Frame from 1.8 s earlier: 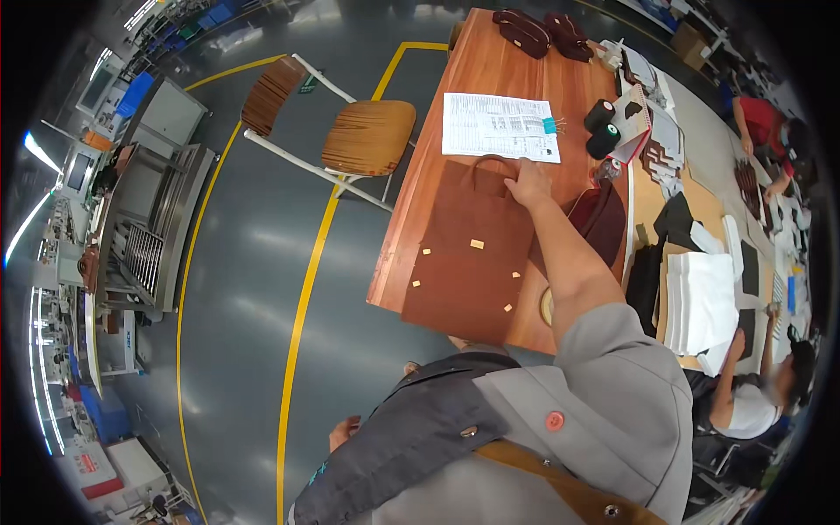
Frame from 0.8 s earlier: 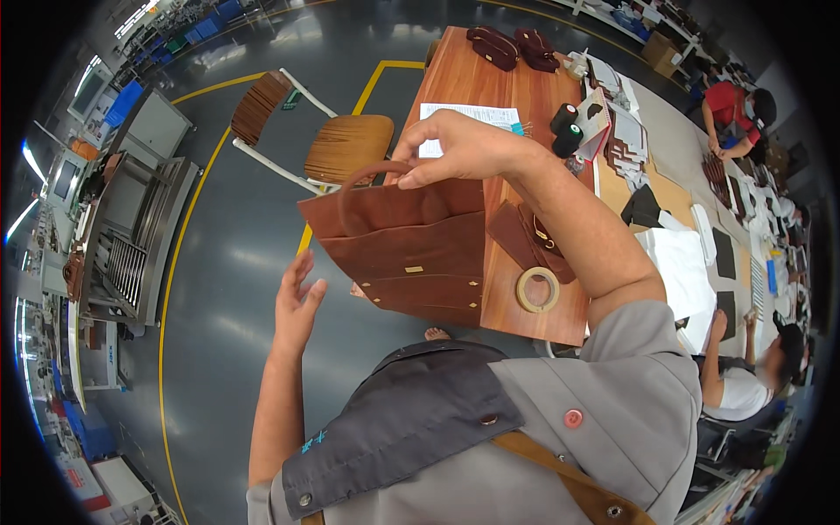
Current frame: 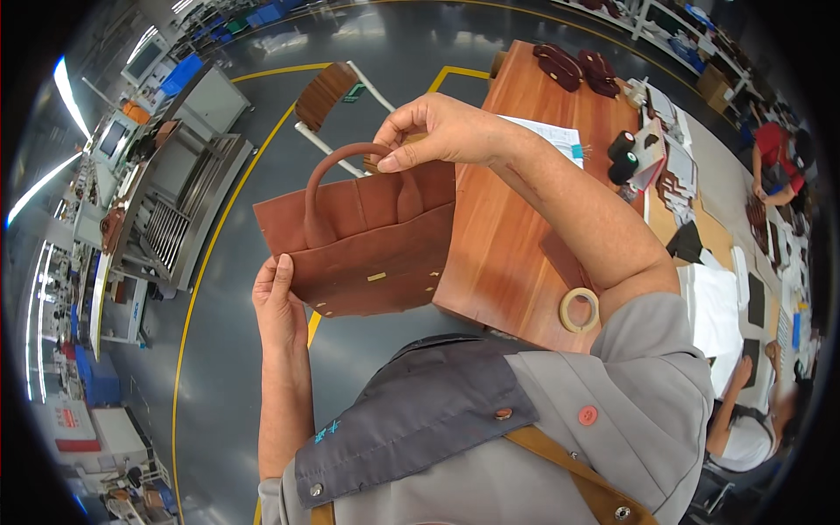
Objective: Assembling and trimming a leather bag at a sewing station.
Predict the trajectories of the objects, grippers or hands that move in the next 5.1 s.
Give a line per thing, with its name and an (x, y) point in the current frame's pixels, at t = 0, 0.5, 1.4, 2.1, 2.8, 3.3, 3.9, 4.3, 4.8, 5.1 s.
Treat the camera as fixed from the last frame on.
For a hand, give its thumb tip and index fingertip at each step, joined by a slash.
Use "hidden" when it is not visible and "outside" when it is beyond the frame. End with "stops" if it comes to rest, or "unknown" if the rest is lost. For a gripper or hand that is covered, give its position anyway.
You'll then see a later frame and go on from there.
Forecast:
brown leather bag panel with handles: (367, 249) (349, 267) (354, 284) (357, 282) (377, 295) (346, 308) (314, 312) (319, 319) (328, 323) (324, 325)
left hand: (281, 256)/(287, 249) (290, 276)/(292, 271) (321, 332)/(335, 338) (337, 333)/(343, 338) (370, 322)/(368, 318) (326, 323)/(326, 311) (271, 329)/(269, 319) (275, 328)/(268, 321) (287, 334)/(278, 327) (304, 338)/(297, 331)
right hand: (384, 170)/(379, 162) (342, 210)/(330, 171) (405, 312)/(390, 314) (390, 317)/(372, 315) (394, 250)/(383, 243) (391, 280)/(382, 275) (383, 348)/(381, 351) (380, 367)/(375, 371) (372, 362)/(365, 366) (359, 331)/(346, 327)

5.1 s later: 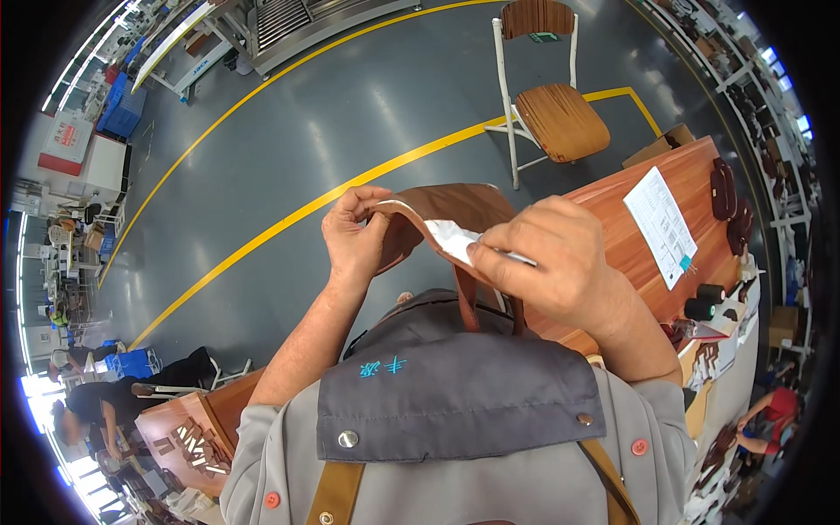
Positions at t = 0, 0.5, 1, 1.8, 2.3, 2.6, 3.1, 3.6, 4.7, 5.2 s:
brown leather bag panel with handles: (433, 217) (421, 198) (368, 156) (226, 147) (175, 115) (153, 122) (128, 136) (116, 140) (101, 143) (100, 136)
left hand: (383, 206)/(383, 194) (368, 197)/(369, 185) (341, 136)/(344, 116) (201, 136)/(212, 132) (161, 108)/(163, 113) (142, 121)/(144, 125) (122, 132)/(125, 134) (111, 137)/(113, 141) (100, 137)/(102, 138) (100, 132)/(100, 134)
right hand: (489, 262)/(488, 252) (488, 248)/(486, 237) (411, 234)/(390, 188) (233, 125)/(242, 116) (180, 98)/(177, 95) (157, 109)/(150, 106) (134, 121)/(128, 122) (121, 130)/(117, 130) (105, 134)/(102, 134) (103, 129)/(100, 129)

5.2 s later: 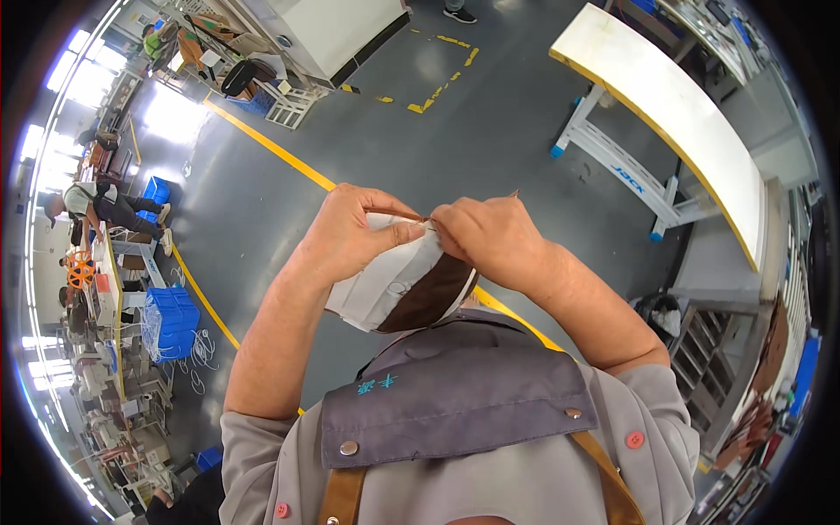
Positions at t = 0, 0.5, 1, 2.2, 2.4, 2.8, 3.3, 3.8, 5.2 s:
brown leather bag panel with handles: (407, 278) (400, 95) (402, 17) outside (445, 2) outside outside outside outside
left hand: (420, 231)/(413, 223) (419, 66)/(415, 67) outside/(418, 2) outside outside outside outside outside outside
right hand: (445, 229)/(435, 212) (432, 71)/(429, 60) outside/(433, 6) outside outside outside outside outside outside

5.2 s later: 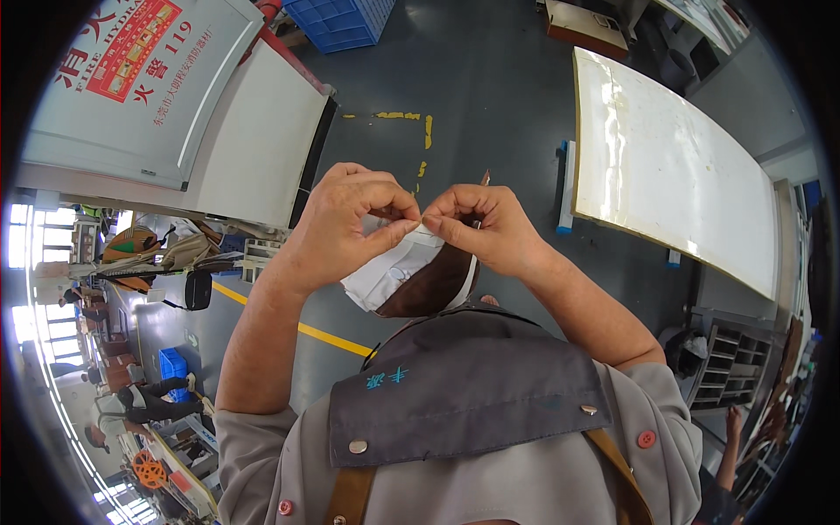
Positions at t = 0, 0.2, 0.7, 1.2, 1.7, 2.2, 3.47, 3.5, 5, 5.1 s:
brown leather bag panel with handles: (417, 269) (415, 270) (414, 271) (420, 270) (421, 274) (441, 264) (398, 26) (403, 19) outside outside
left hand: (408, 228)/(403, 220) (407, 231)/(403, 223) (404, 226)/(398, 212) (406, 224)/(401, 215) (405, 228)/(403, 223) (432, 250)/(421, 220) (379, 35)/(359, 6) (377, 28)/(353, 3) outside outside
right hand: (428, 223)/(426, 226) (421, 226)/(422, 229) (422, 220)/(419, 223) (427, 218)/(425, 219) (426, 222)/(427, 223) (469, 210)/(460, 208) (449, 15)/(450, 17) (452, 6)/(453, 10) outside outside

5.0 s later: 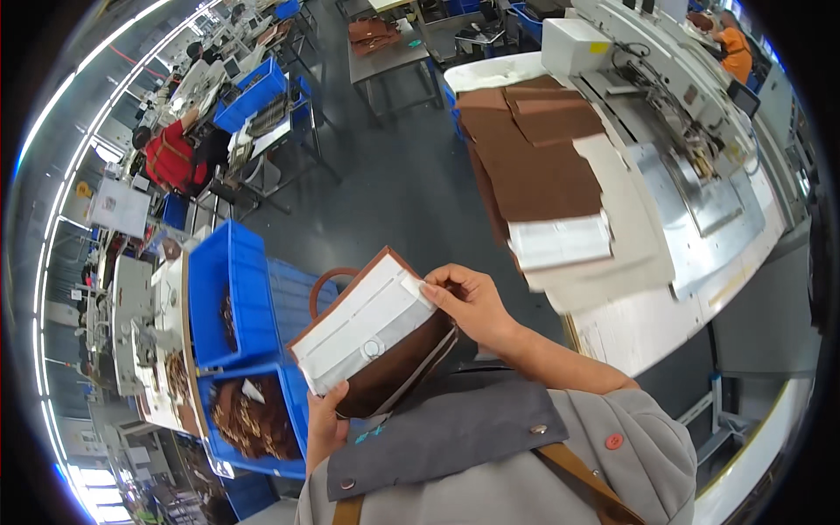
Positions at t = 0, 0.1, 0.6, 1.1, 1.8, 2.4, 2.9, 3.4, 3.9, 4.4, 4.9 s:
brown leather bag panel with handles: (378, 341) (363, 304) (334, 151) (347, 72) (376, 23) outside outside outside outside outside outside
left hand: (345, 381)/(329, 352) (328, 345)/(314, 318) (303, 163)/(302, 157) (319, 65)/(318, 66) (355, 14)/(354, 18) outside outside outside outside (421, 0)/outside (436, 5)/(431, 2)
right hand: (425, 289)/(424, 292) (403, 242)/(404, 245) (368, 97)/(370, 99) (380, 38)/(384, 37) outside outside outside outside outside outside outside

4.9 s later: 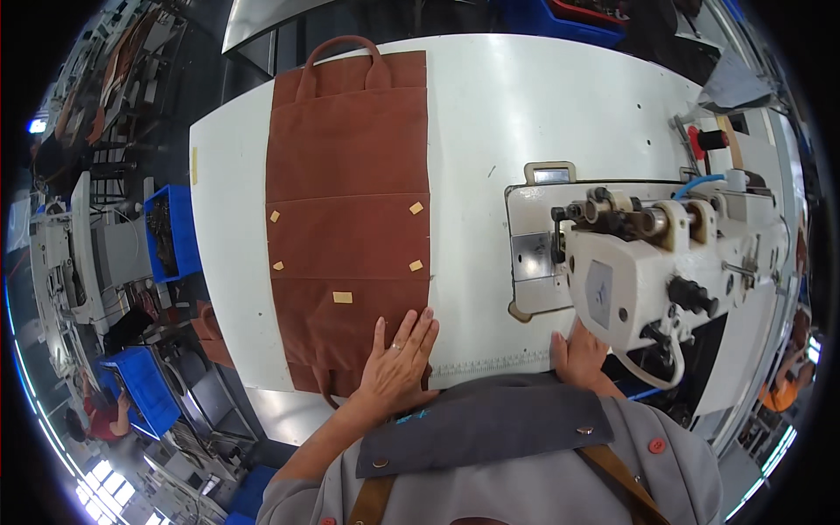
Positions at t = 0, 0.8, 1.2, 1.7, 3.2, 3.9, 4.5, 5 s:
brown leather bag panel with handles: (349, 230) (349, 230) (346, 267) (342, 361) (358, 329) (374, 293) stops
left hand: (435, 391)/(430, 319) (420, 364)/(422, 341) (409, 389)/(404, 373) (351, 513)/(338, 484) (356, 439)/(350, 441) (376, 440)/(368, 443) (381, 441)/(379, 447) (382, 436)/(377, 442)
right hand: (551, 343)/(572, 306) (539, 312)/(559, 275) (504, 344)/(504, 331) (388, 440)/(381, 468) (379, 424)/(375, 433) (394, 424)/(383, 425) (396, 417)/(388, 428) (398, 422)/(394, 430)

